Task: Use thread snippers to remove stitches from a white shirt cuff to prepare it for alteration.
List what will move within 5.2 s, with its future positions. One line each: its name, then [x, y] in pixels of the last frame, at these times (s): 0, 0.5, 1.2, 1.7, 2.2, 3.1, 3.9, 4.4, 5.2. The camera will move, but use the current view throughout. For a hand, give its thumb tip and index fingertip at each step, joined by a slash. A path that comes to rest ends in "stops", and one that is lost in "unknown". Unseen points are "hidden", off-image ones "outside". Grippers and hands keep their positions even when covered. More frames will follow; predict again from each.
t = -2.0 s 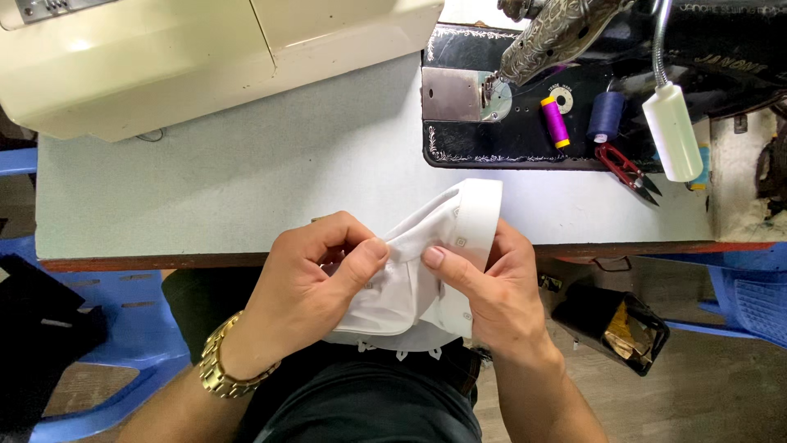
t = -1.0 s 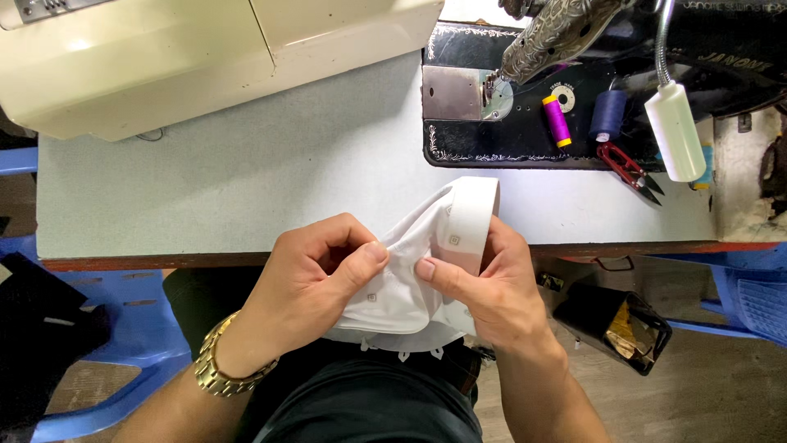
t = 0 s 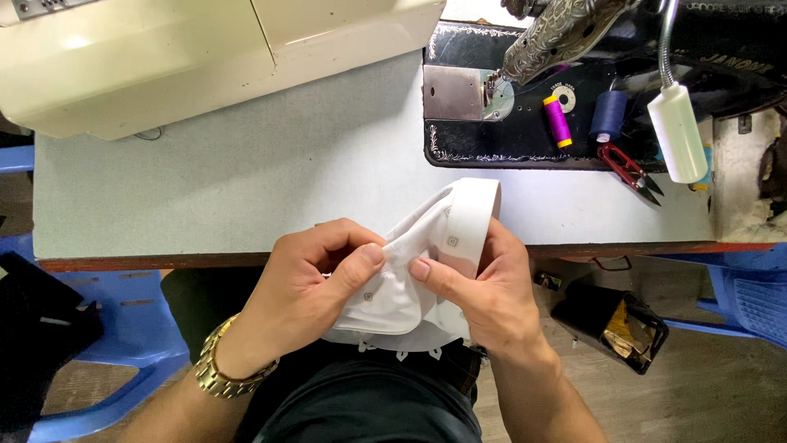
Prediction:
white shirt sleeve with cuff: [409, 271] [409, 272] [407, 273] [403, 273] [404, 275] [379, 276] [376, 273] [415, 291] [415, 287]
left hand: [382, 253]/[390, 263] [384, 259]/[377, 278] [374, 254]/[368, 276] [372, 258]/[368, 276] [381, 256]/[377, 272] [338, 270]/[373, 225] [339, 270]/[355, 221] [367, 269]/[371, 231] [313, 277]/[313, 297]
right hand: [415, 264]/[433, 239] [416, 260]/[434, 244] [417, 263]/[430, 237] [407, 273]/[425, 252] [410, 273]/[421, 249] [416, 277]/[410, 239] [418, 286]/[404, 256] [463, 264]/[446, 240] [509, 251]/[511, 207]

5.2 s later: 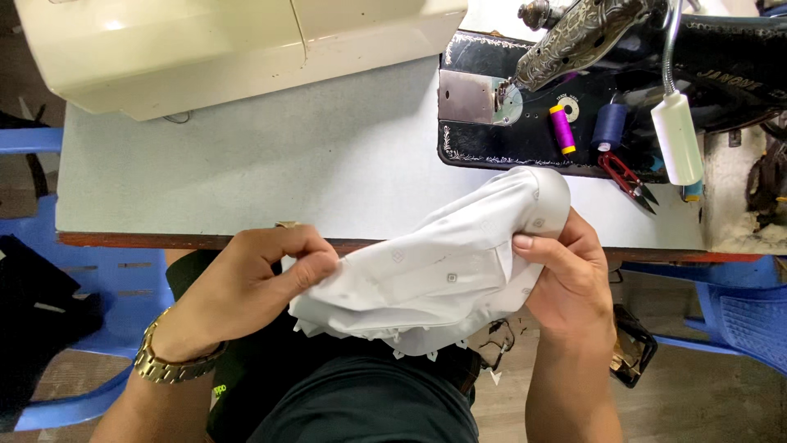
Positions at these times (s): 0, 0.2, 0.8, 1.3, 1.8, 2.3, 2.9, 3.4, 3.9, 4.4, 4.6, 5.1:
white shirt sleeve with cuff: [430, 273] [410, 275] [301, 383] [317, 239] [321, 206] [310, 199] [324, 170] [378, 189] [373, 189] [379, 190] [384, 195] [380, 200]
left hand: [334, 258]/[332, 278] [288, 230]/[292, 258] [38, 371]/[40, 348] [119, 174]/[130, 156] [190, 144]/[206, 137] [171, 134]/[192, 132] [254, 115]/[254, 105] [370, 118]/[364, 137] [359, 134]/[348, 159] [363, 133]/[371, 130] [391, 135]/[385, 132] [390, 135]/[368, 164]
right hand: [519, 243]/[521, 203] [510, 245]/[509, 211] [459, 344]/[424, 280] [471, 165]/[456, 118] [442, 154]/[429, 132] [435, 157]/[424, 134] [413, 150]/[401, 133] [458, 161]/[444, 149] [447, 157]/[432, 148] [422, 179]/[426, 145] [413, 179]/[419, 145] [402, 185]/[408, 146]

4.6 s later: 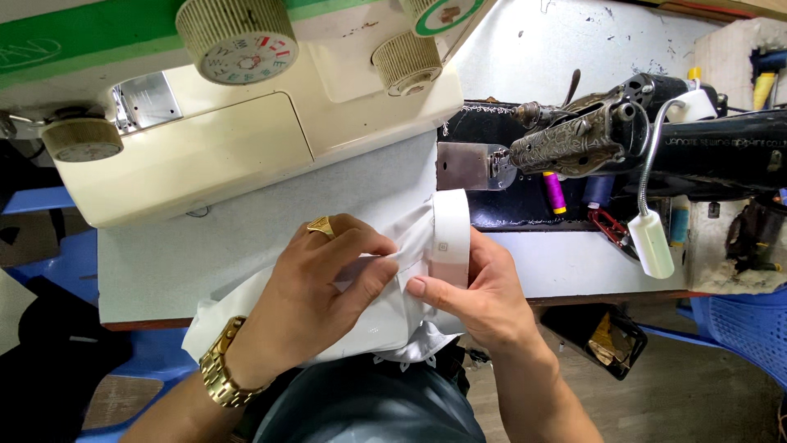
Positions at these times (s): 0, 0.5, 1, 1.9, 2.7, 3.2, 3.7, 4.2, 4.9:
white shirt sleeve with cuff: [387, 308] [383, 310] [373, 310] [367, 305] [367, 303] [376, 302] [393, 300] [427, 283] [330, 294]
red-handled thread snippers: [611, 230] [611, 230] [611, 230] [611, 230] [611, 230] [611, 230] [611, 230] [598, 241] [573, 260]
left hand: [392, 265]/[386, 257] [391, 256]/[372, 274] [388, 254]/[372, 272] [372, 236]/[362, 246] [367, 237]/[353, 245] [384, 244]/[366, 255] [390, 244]/[380, 258] [373, 229]/[380, 233] [319, 270]/[323, 277]
right hand: [412, 284]/[418, 240] [403, 294]/[407, 243] [405, 289]/[412, 244] [398, 292]/[403, 245] [404, 284]/[408, 252] [399, 285]/[405, 258] [403, 277]/[408, 253] [550, 240]/[547, 239] [567, 269]/[576, 263]

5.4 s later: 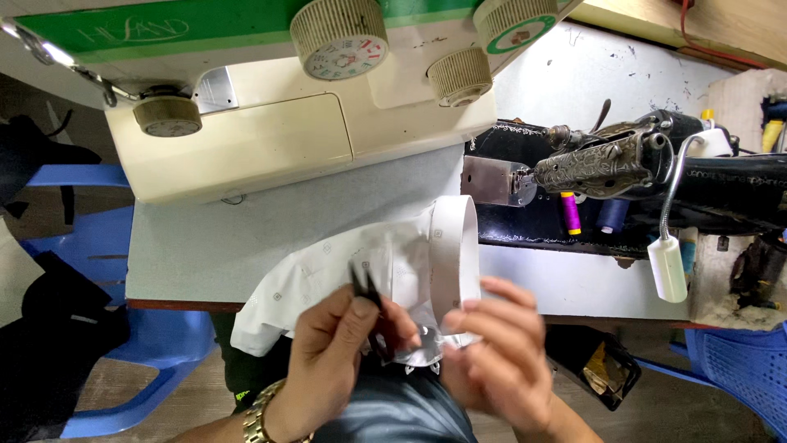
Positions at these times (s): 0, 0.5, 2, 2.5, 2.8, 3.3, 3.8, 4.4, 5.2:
white shirt sleeve with cuff: [369, 268] [416, 293] [523, 292] [527, 288] [534, 278] [531, 277] [533, 282] [529, 283] [535, 269]
red-handled thread snippers: [371, 305] [370, 274] [526, 246] [498, 247] [521, 237] [515, 232] [519, 237] [512, 240] [526, 245]
left hand: [368, 303]/[399, 324] [368, 273]/[378, 262] [498, 265]/[452, 275] [481, 281]/[468, 278] [491, 271]/[472, 291] [488, 279]/[472, 294] [493, 282]/[471, 298] [491, 283]/[470, 303] [451, 275]/[494, 266]
right hand: [453, 349]/[467, 346] [450, 261]/[447, 251] [512, 270]/[509, 259] [503, 265]/[517, 259] [505, 269]/[520, 267] [507, 273]/[516, 271] [505, 274]/[514, 273] [501, 286]/[513, 283] [514, 274]/[520, 279]

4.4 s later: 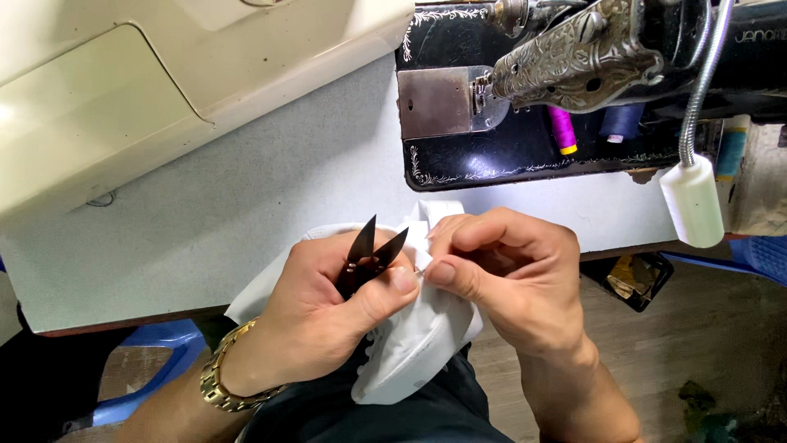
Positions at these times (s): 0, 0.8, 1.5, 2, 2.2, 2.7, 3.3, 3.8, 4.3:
white shirt sleeve with cuff: [418, 314] [414, 307] [416, 303] [421, 308] [423, 308] [433, 294] stops
red-handled thread snippers: [368, 258] [372, 286] [391, 296] [364, 309] [365, 302] [381, 277] [375, 279] [370, 274] [366, 292]
left hand: [417, 273]/[395, 300] [356, 273]/[410, 255] [376, 298]/[382, 284] [373, 285]/[409, 268] [388, 279]/[407, 266] [404, 260]/[419, 245] [394, 261]/[408, 248] [419, 280]/[417, 244] [425, 302]/[402, 300]
right hand: [433, 271]/[453, 262] [448, 255]/[461, 257] [450, 262]/[464, 270] [445, 267]/[467, 273] [445, 264]/[465, 274] [452, 247]/[469, 260] [447, 250]/[464, 263] [452, 247]/[470, 256] [447, 281]/[464, 277]

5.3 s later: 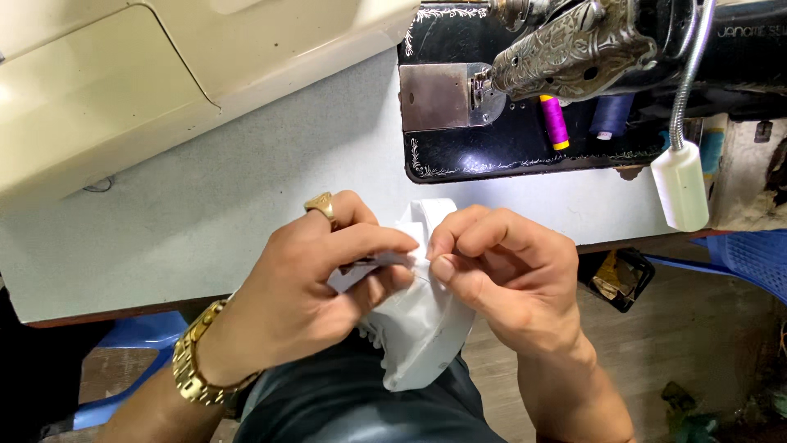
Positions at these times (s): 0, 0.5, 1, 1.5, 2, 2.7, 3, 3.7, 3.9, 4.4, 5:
white shirt sleeve with cuff: [416, 302] [401, 280] [404, 341] [364, 293] [380, 269] [429, 257] [426, 262] [421, 276] [422, 275] [429, 267] [437, 258]
red-handled thread snippers: [369, 265] [332, 294] [321, 295] [314, 221] [330, 180] [376, 210] [367, 240] [358, 256] [358, 266] [355, 263] [425, 299]
left hand: [408, 277]/[416, 251] [399, 358]/[368, 239] [354, 328]/[340, 349] [356, 246]/[319, 271] [398, 225]/[368, 238] [434, 244]/[385, 246] [396, 269]/[389, 275] [397, 295]/[404, 283] [391, 304]/[415, 280] [416, 305]/[408, 228] [422, 320]/[422, 251]
right hand: [441, 268]/[463, 272] [435, 252]/[428, 240] [435, 309]/[397, 275] [454, 238]/[481, 224] [455, 248]/[455, 234] [458, 256]/[467, 246] [447, 262]/[458, 246] [450, 287]/[451, 267] [445, 287]/[453, 266] [456, 275]/[461, 242] [456, 266]/[459, 252]

